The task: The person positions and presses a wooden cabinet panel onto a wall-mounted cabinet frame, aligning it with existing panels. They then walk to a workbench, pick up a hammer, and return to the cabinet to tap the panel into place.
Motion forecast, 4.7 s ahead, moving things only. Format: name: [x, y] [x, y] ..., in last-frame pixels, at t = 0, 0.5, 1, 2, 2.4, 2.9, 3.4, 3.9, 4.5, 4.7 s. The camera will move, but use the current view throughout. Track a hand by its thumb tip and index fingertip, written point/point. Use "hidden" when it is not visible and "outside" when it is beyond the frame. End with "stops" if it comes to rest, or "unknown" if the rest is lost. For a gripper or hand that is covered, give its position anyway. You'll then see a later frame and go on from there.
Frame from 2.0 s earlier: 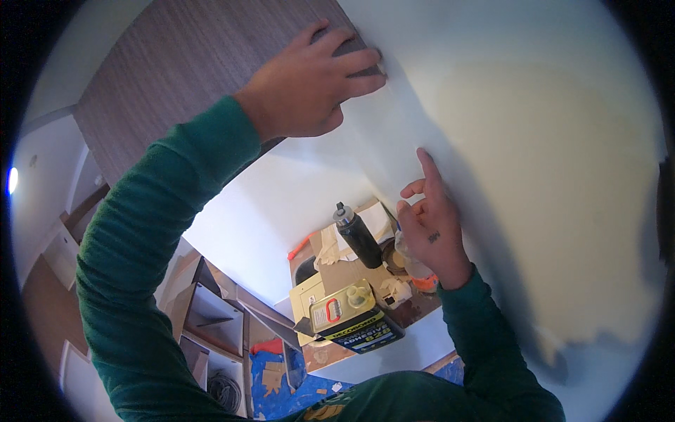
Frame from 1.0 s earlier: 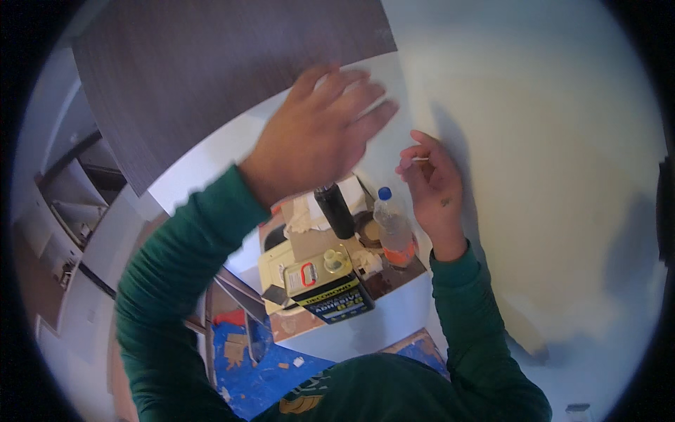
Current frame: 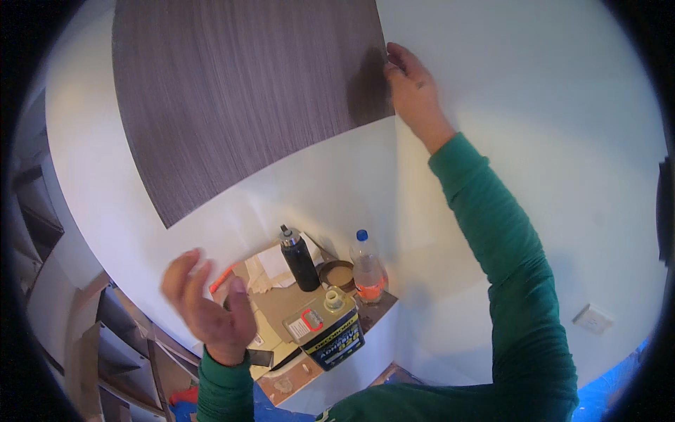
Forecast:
left hand: [223, 280]/[200, 259] [107, 91]/[101, 69] [129, 70]/[112, 40] outside/[136, 0] outside unknown
right hand: [387, 66]/[389, 47] [351, 29]/[367, 12] [348, 25]/[367, 8] [345, 26]/[365, 9] [347, 26]/[366, 9] [346, 24]/[360, 7] outside outside outside outside

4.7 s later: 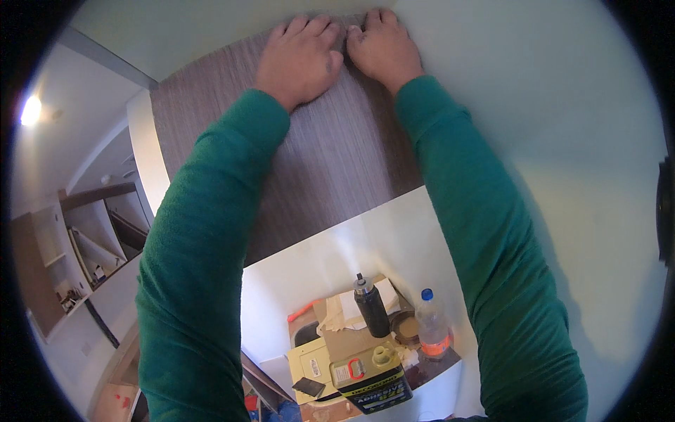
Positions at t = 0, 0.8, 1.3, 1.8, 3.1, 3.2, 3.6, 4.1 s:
left hand: [333, 52]/[333, 27] [378, 39]/[376, 19] [377, 36]/[379, 16] [374, 65]/[374, 29] [231, 214]/[230, 165] [218, 209]/[196, 159] [223, 207]/[171, 149] [220, 297]/[199, 275]
right hand: [355, 30]/[373, 17] [402, 140]/[407, 116] [399, 141]/[404, 120] [402, 141]/[405, 118] outside outside outside outside

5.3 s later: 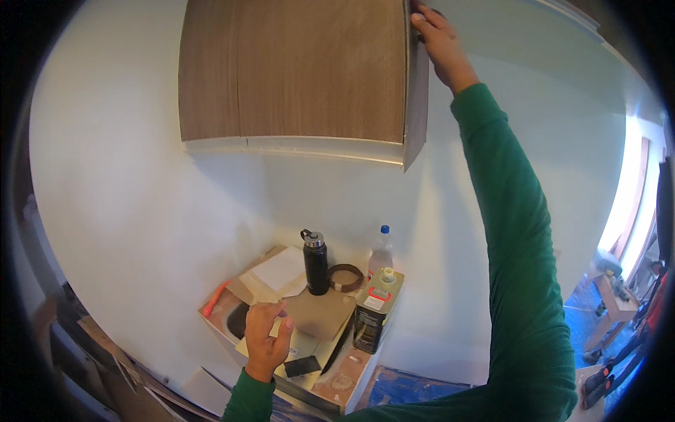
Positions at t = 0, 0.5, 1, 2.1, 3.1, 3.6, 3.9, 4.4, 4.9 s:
left hand: [289, 321]/[283, 308] [286, 345]/[282, 334] [256, 371]/[257, 364] [253, 371]/[260, 358] [274, 384]/[267, 375] [269, 392]/[280, 396] [284, 408]/[290, 413] [362, 420]/[364, 411] outside
right hand: [415, 18]/[410, 5] [420, 13]/outside [423, 15]/[414, 0] [442, 88]/[418, 79] [433, 147]/[435, 131] [442, 160]/[441, 159] [448, 341]/[446, 332] outside outside

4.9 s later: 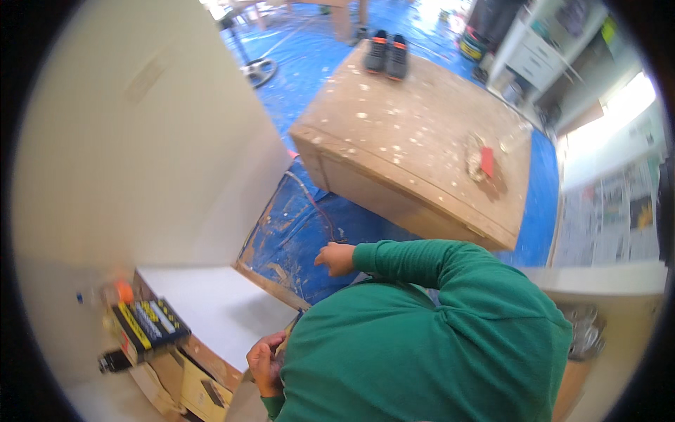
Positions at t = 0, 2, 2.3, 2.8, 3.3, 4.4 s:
left hand: [262, 342]/[280, 342] [582, 305]/[575, 307] [551, 255]/[545, 265] [563, 195]/[559, 201] [561, 111]/[560, 120] [455, 15]/[450, 16]
right hand: [333, 272]/[318, 263] [506, 331]/[505, 333] [551, 254]/[548, 256] [574, 182]/[573, 184] [559, 208]/[558, 212] [506, 82]/[504, 84]

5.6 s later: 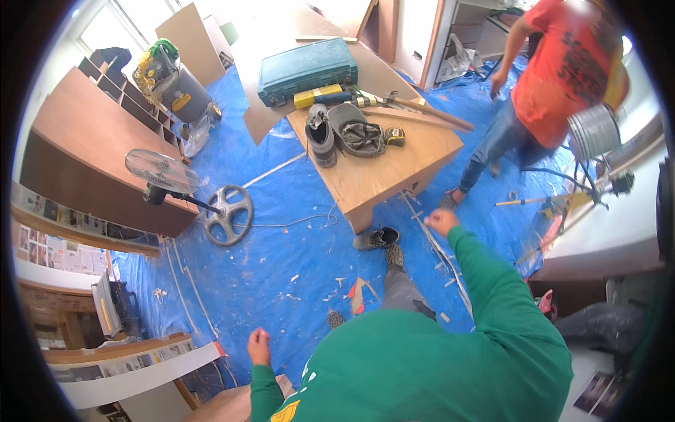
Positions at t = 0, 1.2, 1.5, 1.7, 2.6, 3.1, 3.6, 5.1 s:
claw hammer with wooden handle: [427, 110] [420, 103] [422, 116] [440, 118] [552, 206] [555, 168] [545, 123] hidden
short pale wood strip: [325, 39] [325, 39] [325, 39] [325, 39] [325, 39] [325, 39] [325, 39] [374, 10]
left hand: [264, 333]/[264, 331] [308, 229]/[300, 222] [293, 190]/[285, 179] [286, 219]/[278, 211] [433, 186]/[426, 189] [482, 140]/[480, 140] [484, 87]/[480, 94] [391, 18]/[388, 20]
right hand: [426, 222]/[432, 220] [455, 129]/[458, 119] [451, 144]/[456, 134] [462, 141]/[468, 133] [539, 211]/[540, 216] [548, 186]/[550, 190] [542, 137]/[546, 141] [491, 71]/[494, 73]

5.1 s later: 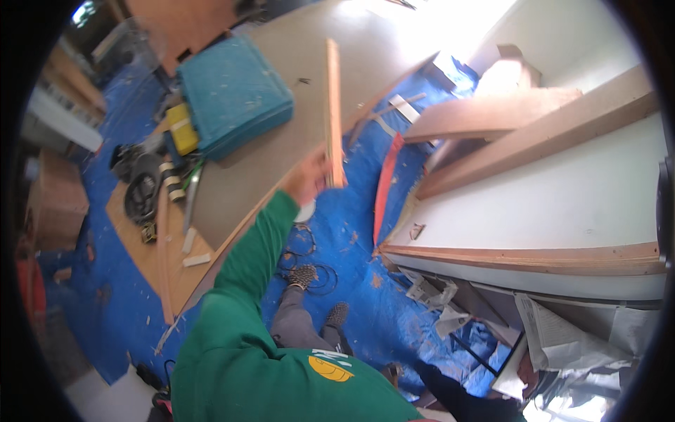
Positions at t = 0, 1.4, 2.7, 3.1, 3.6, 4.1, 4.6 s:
claw hammer with wooden handle: hidden [163, 349] [79, 283] [69, 283] [52, 294] [36, 287] [31, 271]
short pale wood strip: [333, 114] [138, 397] [68, 367] [66, 364] [63, 360] hidden hidden
left hand: [330, 160]/[342, 156] [140, 393]/[136, 384] [73, 363]/[74, 365] [71, 361]/[72, 364] [69, 361]/[70, 363] [50, 331]/[51, 332] [39, 306]/[40, 307]
right hand: [385, 362]/[387, 365] [178, 364]/[180, 357] [83, 295]/[87, 290] [71, 291]/[74, 285] [53, 298]/[55, 297] [38, 295]/[40, 293] [32, 279]/[34, 280]

